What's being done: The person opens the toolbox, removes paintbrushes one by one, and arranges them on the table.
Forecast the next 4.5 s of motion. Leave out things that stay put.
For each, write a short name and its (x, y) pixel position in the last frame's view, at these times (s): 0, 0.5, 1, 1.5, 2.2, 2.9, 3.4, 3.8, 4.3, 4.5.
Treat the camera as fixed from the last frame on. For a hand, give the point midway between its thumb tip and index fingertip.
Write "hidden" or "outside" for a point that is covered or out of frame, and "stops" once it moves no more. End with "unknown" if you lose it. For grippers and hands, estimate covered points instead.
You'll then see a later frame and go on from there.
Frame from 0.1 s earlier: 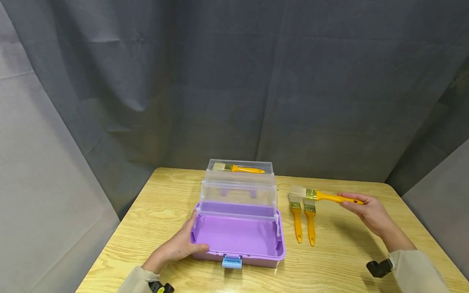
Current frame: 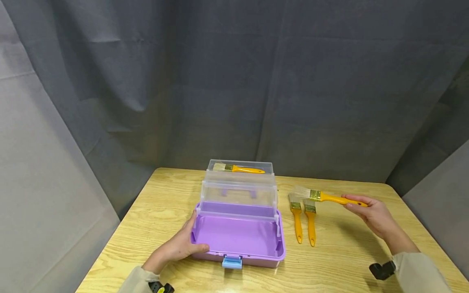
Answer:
yellow-handled paintbrush: (330, 198) (349, 207) (349, 211) (345, 214) (333, 219) (329, 219) stops
right hand: (348, 199) (366, 207) (365, 211) (358, 218) (340, 227) (334, 227) (339, 232) (340, 225) (311, 188) (298, 178)

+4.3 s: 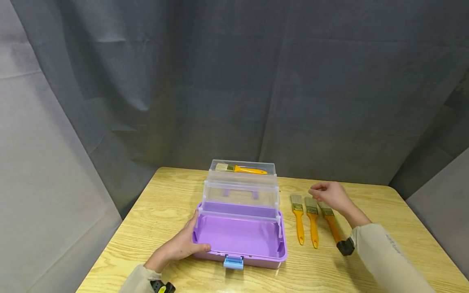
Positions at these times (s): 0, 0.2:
right hand: (314, 189) (300, 179)

